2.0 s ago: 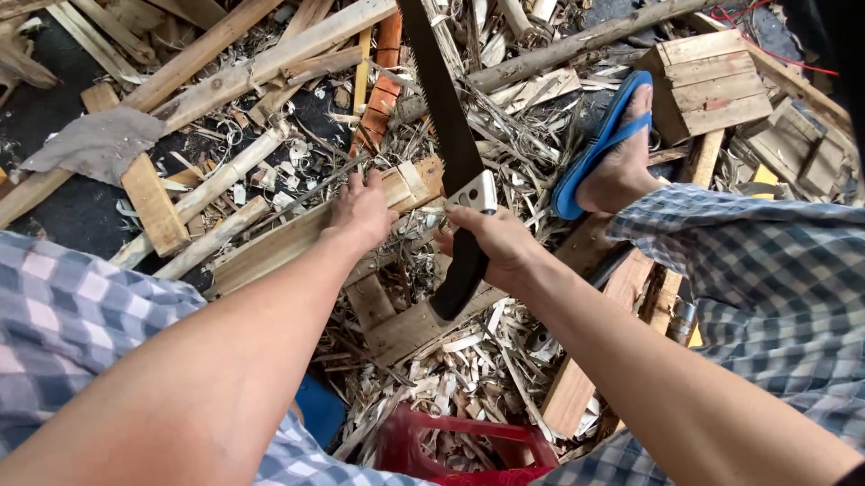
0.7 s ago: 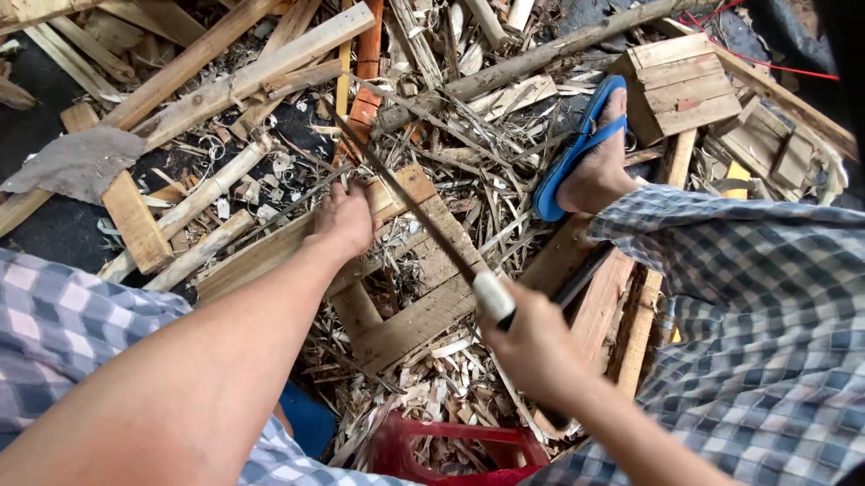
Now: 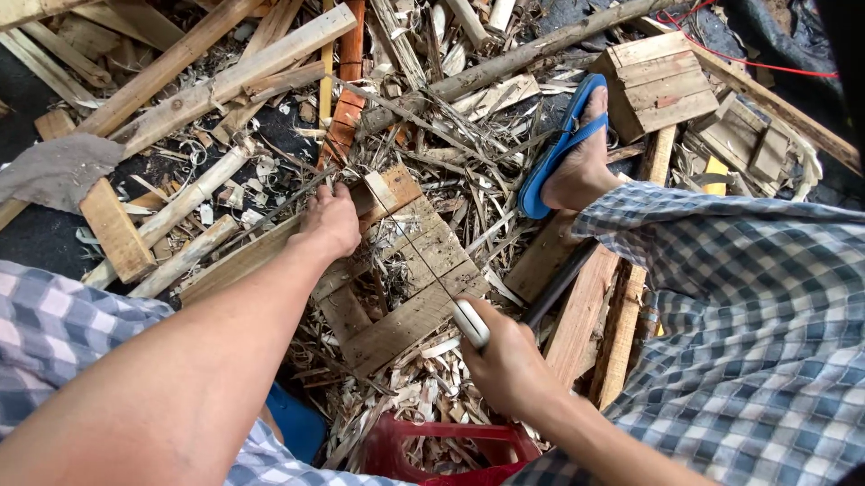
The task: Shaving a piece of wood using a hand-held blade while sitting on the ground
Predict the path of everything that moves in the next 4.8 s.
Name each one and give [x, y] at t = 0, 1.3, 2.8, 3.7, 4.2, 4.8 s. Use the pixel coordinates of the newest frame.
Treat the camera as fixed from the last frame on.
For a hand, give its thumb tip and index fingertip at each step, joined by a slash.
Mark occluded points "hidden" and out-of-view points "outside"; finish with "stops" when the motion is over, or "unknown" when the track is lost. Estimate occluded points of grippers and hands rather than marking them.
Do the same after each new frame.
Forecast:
hand saw with black and white handle: [446, 290] [400, 239] [416, 246] [412, 235] [423, 252] [451, 269]
left hand: [331, 235]/[332, 188] [331, 221]/[331, 200] [356, 237]/[345, 196] [348, 234]/[349, 197] [353, 236]/[352, 202] [347, 190]/[333, 211]
right hand: [464, 345]/[454, 299] [423, 283]/[409, 249] [435, 298]/[424, 245] [434, 284]/[418, 245] [447, 296]/[421, 250] [479, 349]/[462, 279]

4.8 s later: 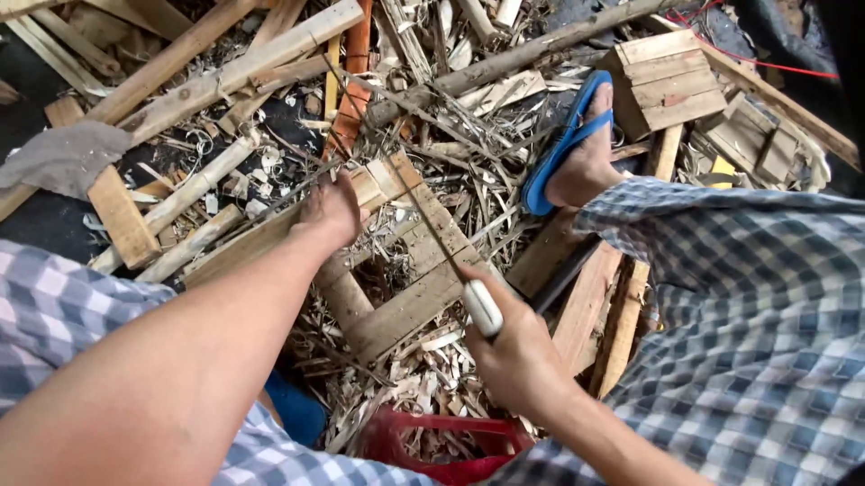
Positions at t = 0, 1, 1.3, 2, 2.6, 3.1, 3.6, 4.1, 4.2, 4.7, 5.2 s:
hand saw with black and white handle: [449, 259] [449, 267] [432, 253] [452, 283] [432, 254] [432, 255] [429, 247] [425, 242] [414, 230] [404, 224] [470, 244]
left hand: [346, 181]/[332, 202] [332, 216]/[326, 173] [348, 220]/[333, 174] [352, 228]/[333, 180] [347, 220]/[342, 189] [352, 230]/[338, 189] [358, 232]/[337, 188] [353, 234]/[333, 191] [359, 237]/[339, 188] [356, 231]/[338, 187] [370, 207]/[345, 174]
right hand: [475, 338]/[460, 270] [477, 325]/[451, 269] [455, 316]/[441, 267] [474, 341]/[452, 284] [457, 298]/[432, 250] [444, 301]/[427, 251] [444, 291]/[425, 244] [443, 290]/[425, 248] [424, 267]/[407, 227] [415, 261]/[401, 225] [477, 318]/[470, 280]

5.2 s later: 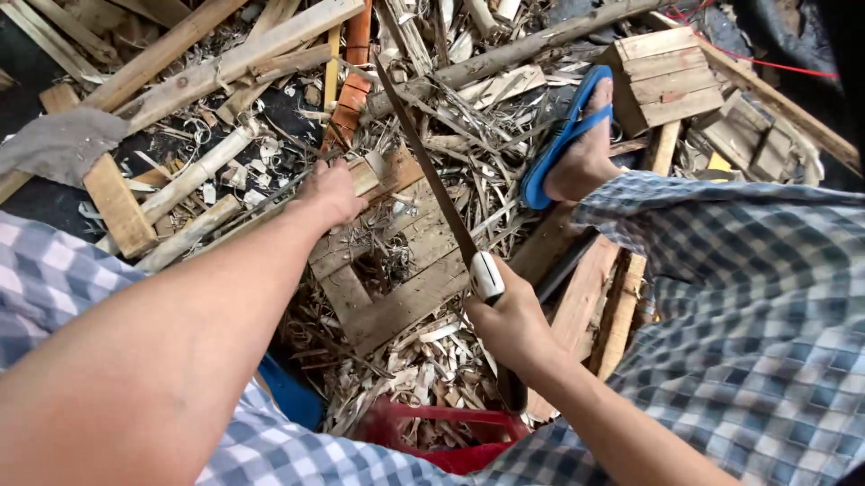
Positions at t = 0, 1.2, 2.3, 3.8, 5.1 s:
hand saw with black and white handle: [459, 236] [457, 244] [471, 233] [448, 259] [452, 253]
left hand: [365, 206]/[341, 175] [331, 207]/[327, 171] [345, 208]/[352, 199] [349, 202]/[330, 172] [271, 243]/[271, 247]
right hand: [468, 308]/[460, 272] [472, 324]/[464, 268] [480, 310]/[475, 270] [466, 329]/[456, 287] [468, 325]/[457, 282]

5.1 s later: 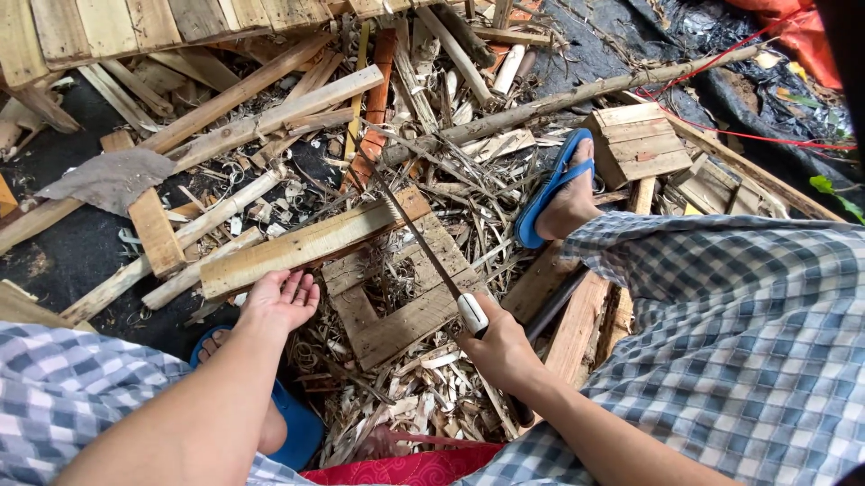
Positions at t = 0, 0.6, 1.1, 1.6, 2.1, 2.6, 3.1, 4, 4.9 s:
orange-brown wooden strip: hidden [297, 279] [280, 285] [251, 259] [297, 243] stops
left hand: [284, 272]/[282, 276] [273, 281]/[288, 283] [245, 282]/[250, 290] [220, 275]/[215, 287] [274, 259]/[285, 258] [271, 263]/[278, 274] [222, 295]/[224, 308] [231, 272]/[204, 271] [238, 281]/[212, 287]

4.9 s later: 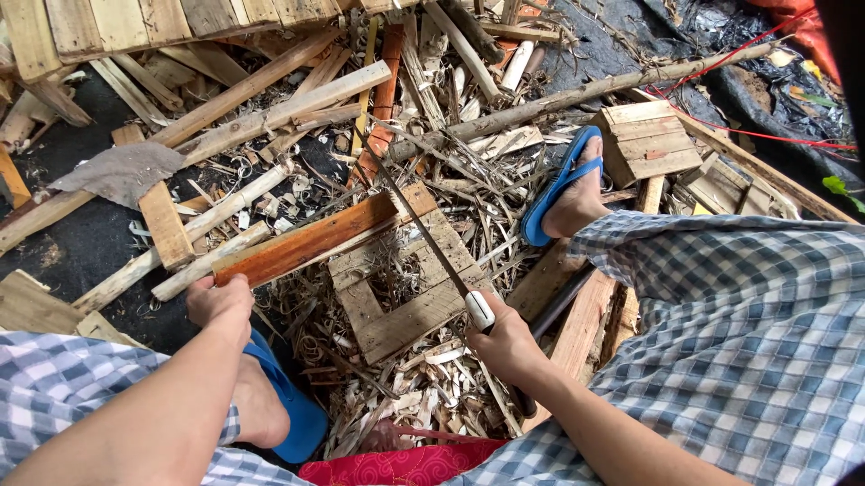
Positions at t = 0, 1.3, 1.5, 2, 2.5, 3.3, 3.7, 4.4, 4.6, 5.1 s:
left hand: [239, 277]/[213, 283] [302, 254]/[311, 241] [298, 253]/[309, 244] [299, 253]/[306, 230] [239, 280]/[226, 285] [251, 275]/[211, 294] [228, 289]/[220, 292] [248, 283]/[230, 282] [242, 286]/[222, 284] [311, 230]/[301, 194]

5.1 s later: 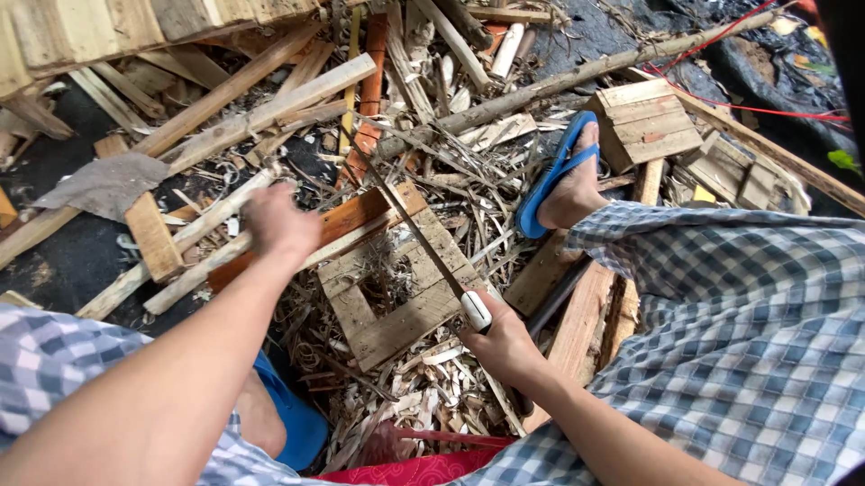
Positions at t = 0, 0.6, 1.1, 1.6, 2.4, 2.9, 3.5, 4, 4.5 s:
left hand: [300, 230]/[288, 194] [366, 239]/[346, 201] [360, 223]/[353, 205] [360, 223]/[353, 199] [348, 198]/[349, 209] [352, 207]/[349, 209] [354, 225]/[351, 204] [361, 240]/[348, 205] [351, 235]/[341, 207]

